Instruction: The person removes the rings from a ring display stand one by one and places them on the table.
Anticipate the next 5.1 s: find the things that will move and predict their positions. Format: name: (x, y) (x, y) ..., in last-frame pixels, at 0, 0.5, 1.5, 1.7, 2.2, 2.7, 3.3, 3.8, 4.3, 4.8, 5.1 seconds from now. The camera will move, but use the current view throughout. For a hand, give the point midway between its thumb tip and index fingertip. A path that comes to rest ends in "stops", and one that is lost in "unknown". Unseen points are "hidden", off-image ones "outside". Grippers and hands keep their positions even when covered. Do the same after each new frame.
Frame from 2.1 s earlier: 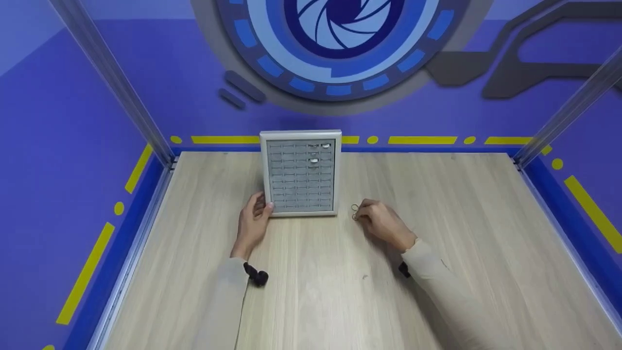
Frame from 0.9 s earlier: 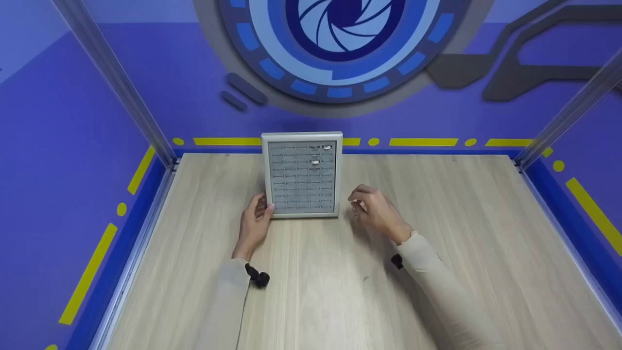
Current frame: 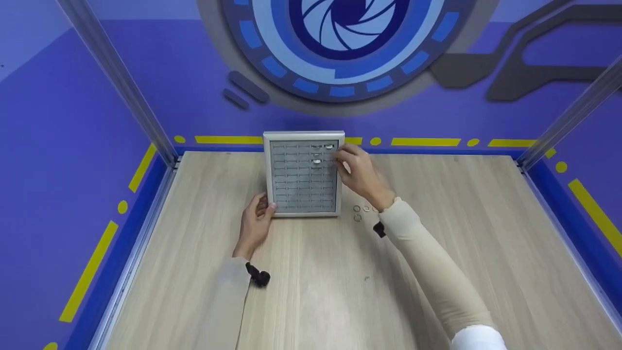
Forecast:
wide silver ring: (329, 147) (328, 147) (328, 147) (328, 146) (329, 147) (333, 148) (342, 160) (354, 171) (360, 183) (364, 195) (366, 201)
right hand: (337, 164) (333, 151) (333, 148) (334, 149) (335, 150) (339, 154) (349, 166) (359, 178) (366, 190) (367, 202) (370, 208)

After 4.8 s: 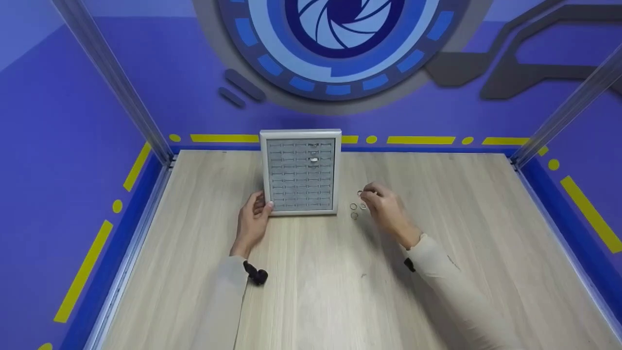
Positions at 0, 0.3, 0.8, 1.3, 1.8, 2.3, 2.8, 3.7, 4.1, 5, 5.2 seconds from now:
wide silver ring: (361, 193) (362, 199) (362, 209) (363, 214) (364, 215) (363, 216) hidden hidden hidden hidden hidden
right hand: (364, 200) (366, 206) (368, 216) (367, 219) (367, 220) (368, 219) (362, 211) (342, 188) (332, 181) (317, 172) (317, 171)

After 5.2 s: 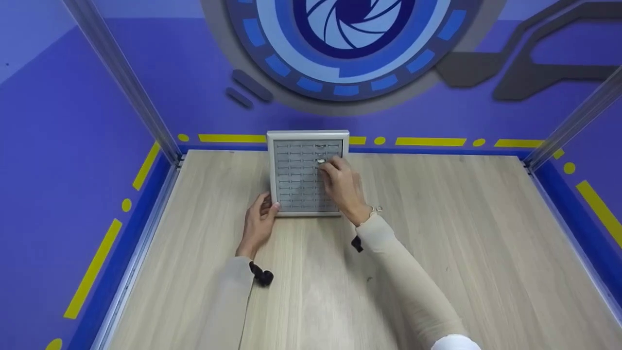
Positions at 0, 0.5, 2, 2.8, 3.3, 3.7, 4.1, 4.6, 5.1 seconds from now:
thin metal ring: (319, 167) (319, 167) (322, 170) (332, 182) (342, 187) (352, 188) (362, 192) (374, 200) (380, 208)
right hand: (324, 172) (326, 173) (327, 176) (335, 187) (346, 192) (356, 196) (367, 199) (378, 206) (384, 215)

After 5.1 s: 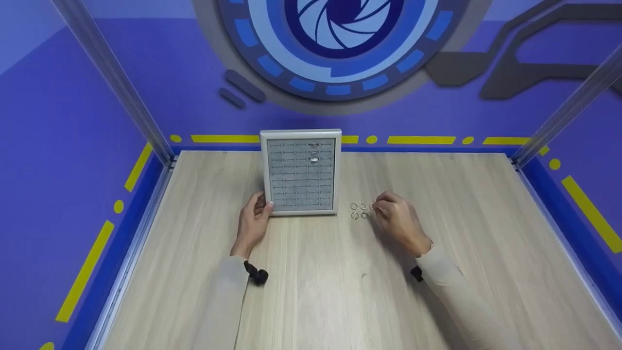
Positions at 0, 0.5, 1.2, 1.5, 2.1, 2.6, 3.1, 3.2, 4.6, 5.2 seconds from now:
right hand: (377, 212) (378, 217) (378, 218) (378, 219) (378, 219) (377, 217) (368, 201) (366, 199) (326, 169) (318, 164)

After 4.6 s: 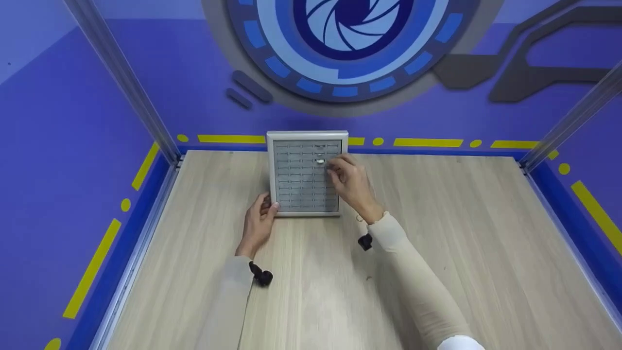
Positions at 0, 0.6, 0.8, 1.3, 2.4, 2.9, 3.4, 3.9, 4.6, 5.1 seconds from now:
wide silver ring: (320, 161) (318, 161) (318, 161) (319, 162) (320, 164) (322, 170) (330, 176) (341, 186) (351, 201) (355, 212)
right hand: (332, 170) (324, 166) (324, 165) (324, 165) (325, 168) (327, 174) (335, 182) (345, 194) (355, 208) (360, 219)

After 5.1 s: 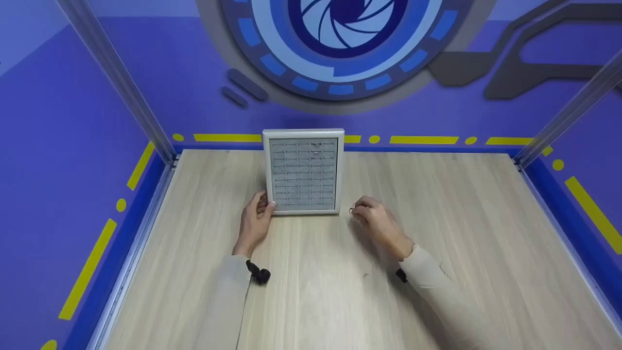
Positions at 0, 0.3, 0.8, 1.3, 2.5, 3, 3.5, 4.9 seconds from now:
wide silver ring: (352, 210) (354, 215) (356, 221) (357, 224) (357, 224) (357, 224) (356, 224) hidden
right hand: (356, 216) (359, 220) (360, 226) (362, 229) (362, 228) (354, 211) (338, 191) (320, 157)

